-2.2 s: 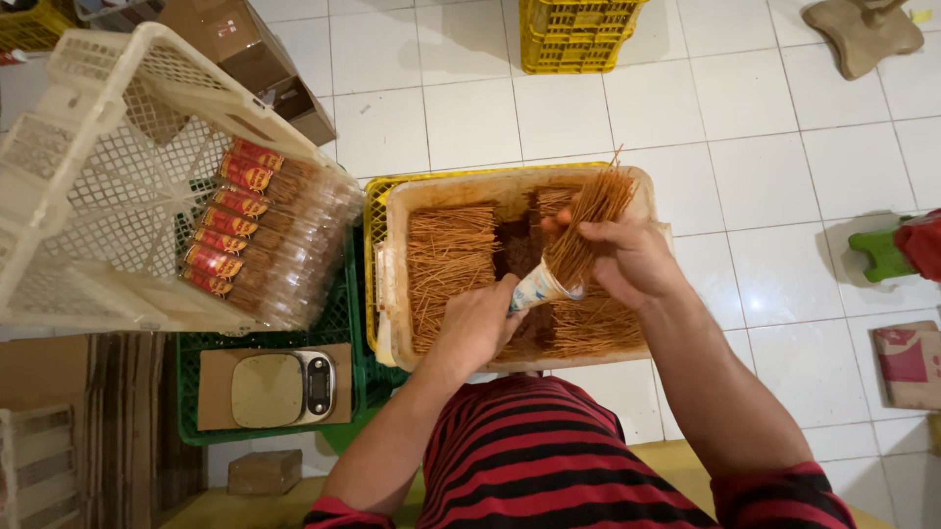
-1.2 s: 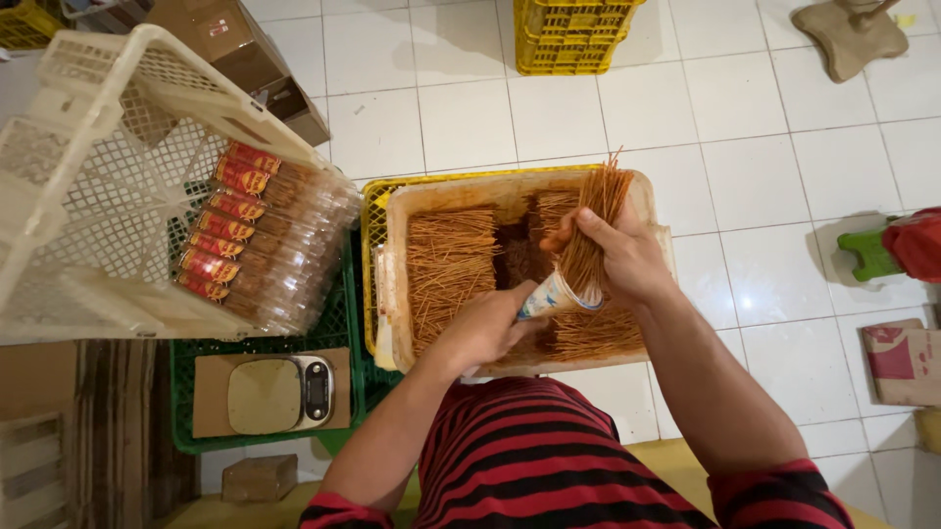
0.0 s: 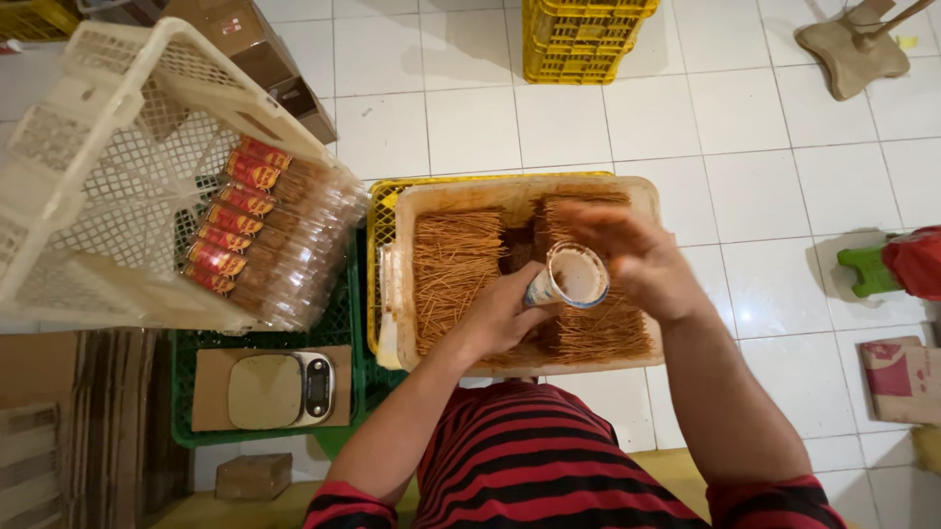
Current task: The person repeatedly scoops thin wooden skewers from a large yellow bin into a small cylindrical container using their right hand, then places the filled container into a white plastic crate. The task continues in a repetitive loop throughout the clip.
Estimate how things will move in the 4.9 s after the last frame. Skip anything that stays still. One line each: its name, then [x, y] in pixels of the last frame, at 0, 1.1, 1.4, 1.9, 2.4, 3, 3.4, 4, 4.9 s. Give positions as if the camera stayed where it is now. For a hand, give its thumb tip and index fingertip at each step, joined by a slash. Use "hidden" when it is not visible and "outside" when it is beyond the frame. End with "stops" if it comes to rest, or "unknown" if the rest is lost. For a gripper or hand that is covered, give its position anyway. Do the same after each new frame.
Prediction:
white and blue paper cup funnel: [566, 279] [564, 246] [588, 193] hidden hidden [469, 301] [464, 308] [466, 308] [549, 274]
clear plastic bag of sticks: hidden [522, 307] [471, 275] [468, 270] [443, 245] [280, 204] [283, 199] hidden hidden
left hand: [559, 310]/[554, 280] [531, 320]/[531, 296] [478, 281]/[472, 266] [458, 228]/[451, 197] [458, 270]/[455, 252] [278, 216]/[264, 181] [308, 213]/[269, 185] [375, 286]/[374, 280] [393, 268]/[393, 265]
right hand: [614, 263]/[583, 217] [581, 311]/[546, 199] [580, 199]/[602, 134] [452, 312]/[437, 264] [443, 321]/[439, 277] [462, 315]/[460, 267] [460, 320]/[467, 273] [458, 323]/[474, 276] [545, 287]/[567, 241]

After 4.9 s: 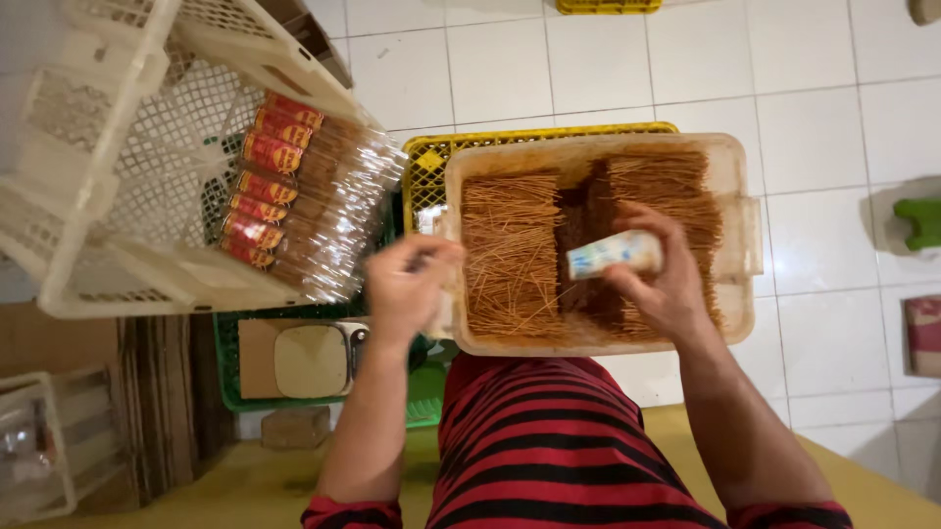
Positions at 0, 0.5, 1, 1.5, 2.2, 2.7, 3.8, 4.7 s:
white and blue paper cup funnel: [615, 256] [683, 250] [629, 265] [610, 266] [612, 263] [615, 263] [639, 277] [639, 278]
clear plastic bag of sticks: [438, 287] [624, 294] hidden hidden hidden hidden hidden hidden
left hand: [450, 253]/[450, 250] [622, 281]/[622, 280] [646, 306]/[636, 275] [621, 300]/[604, 271] [625, 298]/[605, 268] [627, 302]/[606, 273] [648, 311]/[627, 286] [648, 314]/[624, 290]
right hand: [610, 269]/[635, 221] [677, 258]/[674, 204] [674, 196]/[670, 150] [663, 221]/[647, 193] [656, 234]/[633, 186] [660, 213]/[636, 199] [667, 308]/[627, 293] [667, 321]/[626, 291]

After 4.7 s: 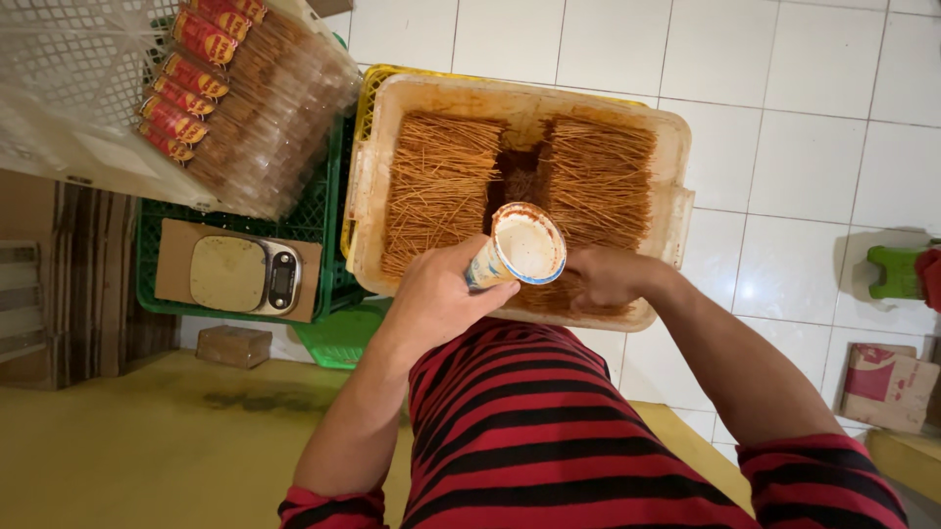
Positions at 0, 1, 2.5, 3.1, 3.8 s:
white and blue paper cup funnel: [518, 250] [506, 267] [466, 198] [437, 127] hidden
clear plastic bag of sticks: hidden hidden hidden [439, 224] [337, 168]
left hand: [516, 288]/[502, 259] [488, 295]/[473, 272] [487, 235]/[480, 189] [435, 238]/[437, 213] [295, 128]/[264, 84]
right hand: [574, 309]/[545, 271] [578, 299]/[561, 269] [504, 202]/[507, 152] [432, 181]/[407, 26] [327, 211]/[327, 170]

